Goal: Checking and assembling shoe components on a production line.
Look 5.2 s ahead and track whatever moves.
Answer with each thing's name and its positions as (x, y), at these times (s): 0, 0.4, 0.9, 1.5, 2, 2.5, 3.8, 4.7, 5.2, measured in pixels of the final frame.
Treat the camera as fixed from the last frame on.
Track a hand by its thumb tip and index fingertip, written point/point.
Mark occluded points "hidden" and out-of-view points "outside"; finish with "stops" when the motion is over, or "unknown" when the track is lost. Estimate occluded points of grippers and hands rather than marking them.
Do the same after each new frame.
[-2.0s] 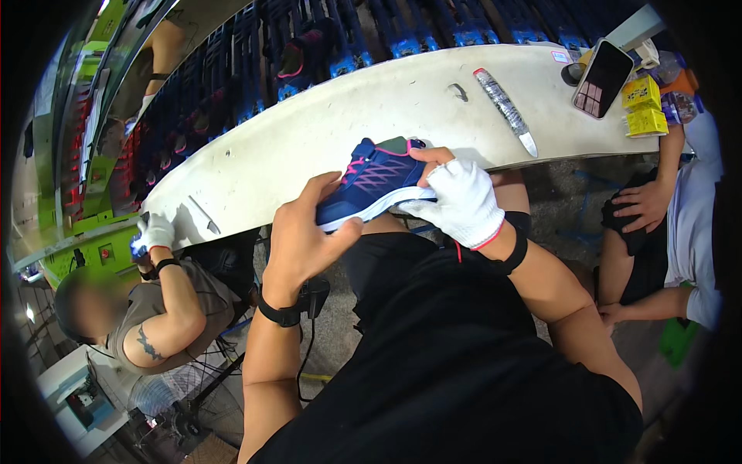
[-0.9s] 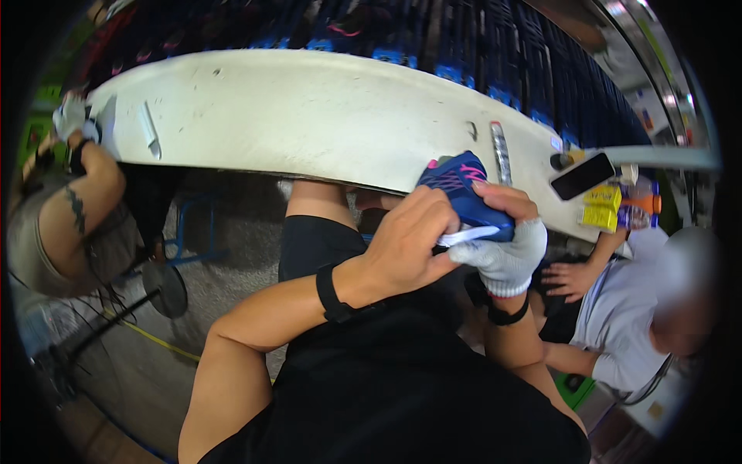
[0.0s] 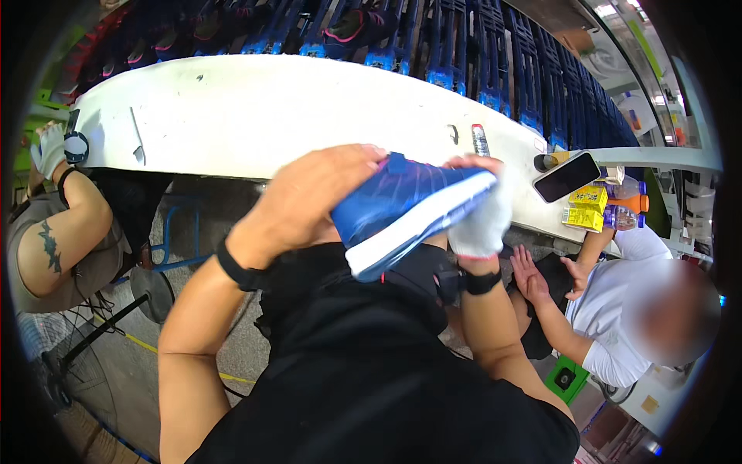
navy sneaker with white sole: (408, 211) (398, 141) (408, 123) (467, 201) (378, 214) (402, 210) hidden hidden hidden
navy shoe upper with pink laces: (357, 29) (357, 29) (357, 29) (357, 29) (357, 29) (357, 29) (380, 152) (373, 152) (365, 151)
left hand: (366, 213)/(378, 161) (383, 170)/(380, 110) (394, 147)/(378, 97) (447, 212)/(465, 167) (369, 267)/(388, 200) (407, 254)/(430, 180) (332, 124)/(334, 131) (329, 119)/(331, 124) (319, 119)/(322, 124)
right hand: (488, 177)/(473, 163) (389, 126)/(409, 78) (430, 104)/(430, 80) (476, 167)/(478, 128) (389, 228)/(410, 183) (394, 243)/(435, 177) unknown

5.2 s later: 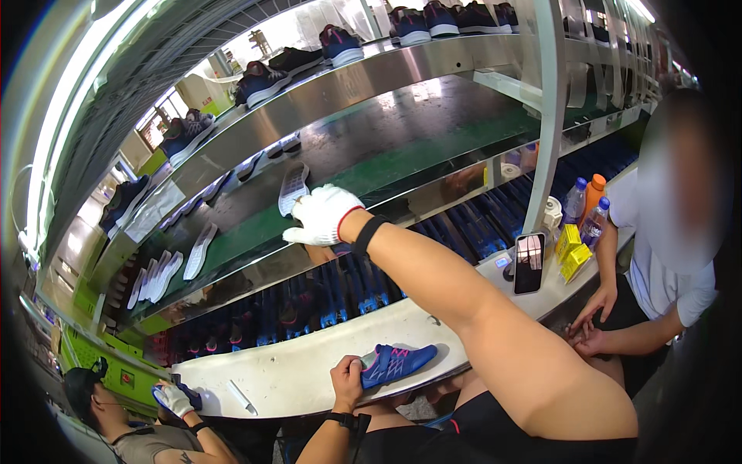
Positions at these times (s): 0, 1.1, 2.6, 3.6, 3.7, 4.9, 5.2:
navy shoe upper with pink laces: (395, 363) (408, 365) (393, 380) (439, 367) (439, 369) (380, 361) (400, 349)
white and blue shoe sole: (293, 189) (462, 368) (400, 401) (463, 381) (464, 382) (414, 340) (423, 337)
left hand: (356, 360)/(361, 361) (407, 384)/(402, 371) (402, 413)/(374, 370) (443, 397)/(432, 387) (443, 398)/(432, 389) (383, 379)/(365, 346) (401, 366)/(381, 339)
right hand: (291, 238)/(303, 214) (472, 360)/(466, 349) (418, 403)/(424, 387) (444, 409)/(450, 368) (444, 409)/(449, 368) (406, 326)/(395, 316) (406, 328)/(400, 316)

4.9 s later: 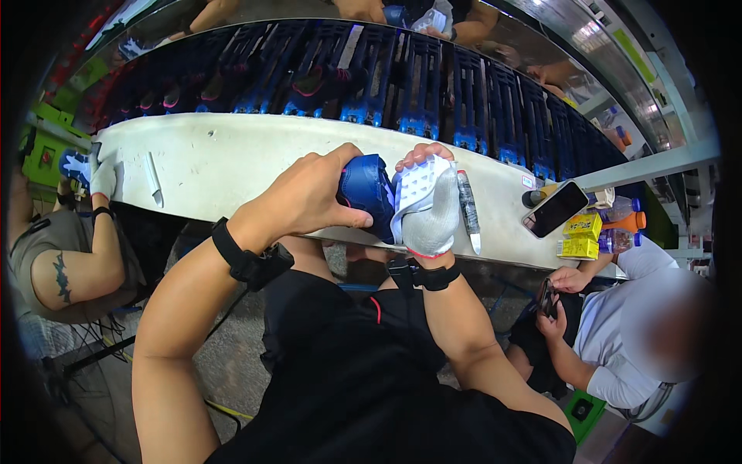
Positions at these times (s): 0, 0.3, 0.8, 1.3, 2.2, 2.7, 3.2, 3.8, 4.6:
navy shoe upper with pink laces: (366, 193) (408, 193) (433, 227) (358, 242) (438, 242) (451, 229) (429, 239) (448, 238) hidden
white and blue shoe sole: (415, 191) (429, 197) (452, 235) (351, 268) (440, 274) (446, 254) (424, 273) (440, 265) hidden
navy shoe upper with pink laces: (327, 85) (327, 85) (327, 85) (327, 85) (327, 85) (327, 85) (341, 85) (368, 105) (322, 181)
left hand: (360, 220)/(359, 164) (395, 216)/(391, 167) (400, 242)/(438, 195) (348, 282)/(356, 224) (273, 162)/(274, 166) (289, 160)/(284, 159) (318, 96)/(311, 84) (333, 98)/(326, 99) (269, 176)/(264, 184)
right hand: (440, 171)/(428, 150) (446, 174)/(434, 154) (460, 239)/(467, 176) (376, 268)/(396, 237) (412, 286)/(460, 228) (427, 255)/(476, 213) (395, 278)/(444, 237) (429, 268)/(475, 236) unknown

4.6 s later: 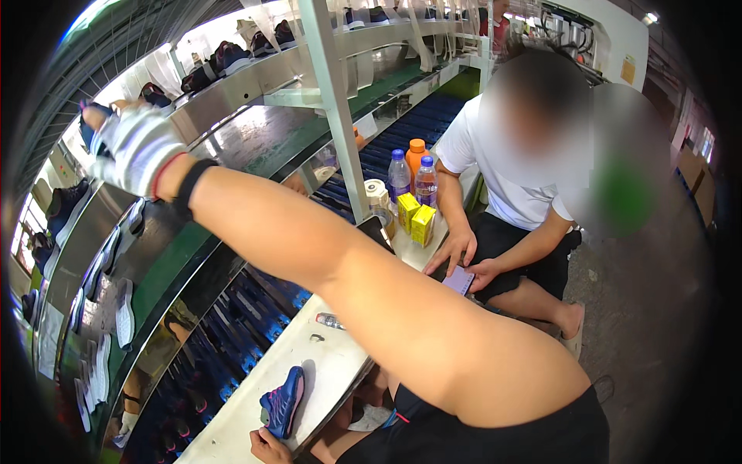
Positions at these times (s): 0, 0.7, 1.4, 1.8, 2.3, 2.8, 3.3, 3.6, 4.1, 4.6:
navy shoe upper with pink laces: (284, 403) (279, 416) (299, 412) (313, 391) (307, 392) (315, 389) (309, 394) (303, 412) (311, 414) (324, 383)
white and blue shoe sole: (125, 316) hidden hidden (186, 333) (327, 406) (318, 407) (307, 410) (300, 428) (313, 426) (330, 400)
left hand: (262, 430)/(267, 435) (262, 435)/(267, 438) (307, 409)/(290, 395) (327, 412)/(312, 396) (316, 412)/(306, 413) (334, 408)/(319, 418) (318, 416)/(310, 430) (331, 428)/(281, 406) (329, 439)/(292, 423) (336, 414)/(322, 410)
right hand: (93, 173)/(97, 120) (141, 340)/(143, 320) (149, 350)/(140, 331) (228, 325)/(221, 324) (354, 396)/(347, 383) (346, 405)/(344, 388) (334, 412)/(340, 391) (332, 436)/(326, 420) (340, 415)/(340, 400) (332, 420)/(325, 394)

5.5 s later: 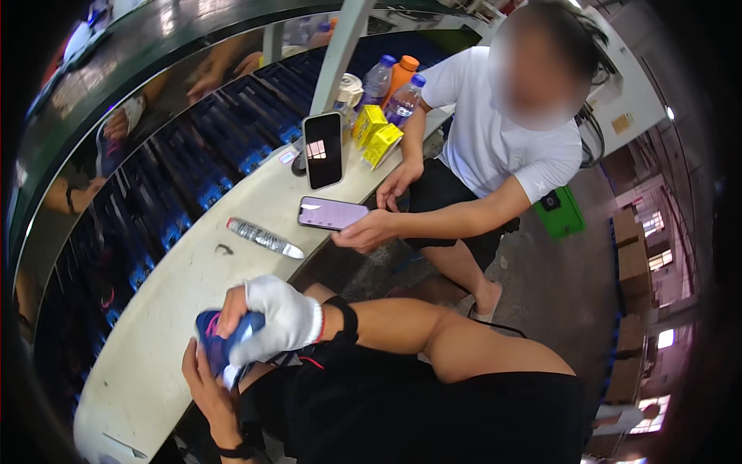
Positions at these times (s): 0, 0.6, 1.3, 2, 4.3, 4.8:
navy shoe upper with pink laces: (220, 336) (173, 354) (201, 306) (225, 372) hidden hidden
white and blue shoe sole: (239, 357) (190, 336) (206, 284) (253, 388) hidden hidden
navy shoe upper with pink laces: (97, 292) (97, 292) (97, 292) (97, 292) (97, 292) (129, 235)
left hand: (224, 366)/(197, 345) (217, 371)/(170, 333) (212, 332)/(180, 309) (274, 415)/(208, 364) (176, 328)/(172, 328) (132, 254)/(115, 257)
right hand: (233, 357)/(232, 327) (192, 379)/(157, 321) (196, 267)/(183, 267) (255, 362)/(226, 332) unknown

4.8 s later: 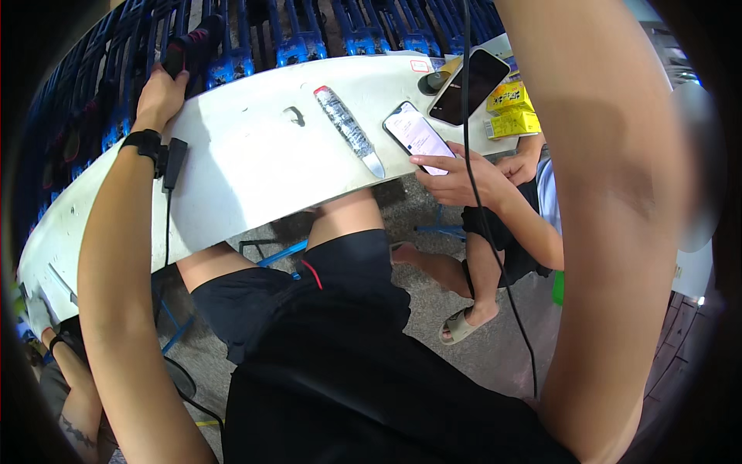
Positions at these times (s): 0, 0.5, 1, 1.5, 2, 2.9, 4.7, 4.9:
navy shoe upper with pink laces: (195, 49) (190, 96) (198, 200) (261, 201) (238, 209) (262, 198) (298, 198) (299, 186)
white and blue shoe sole: hidden hidden hidden hidden (294, 170) (282, 240) (277, 241) (281, 236)
left hand: (186, 69)/(166, 66) (136, 122)/(151, 119) (268, 190)/(261, 144) (269, 215)/(267, 188) (215, 243)/(190, 222) (280, 259)/(243, 253) (258, 249)/(241, 210) (256, 232)/(248, 216)

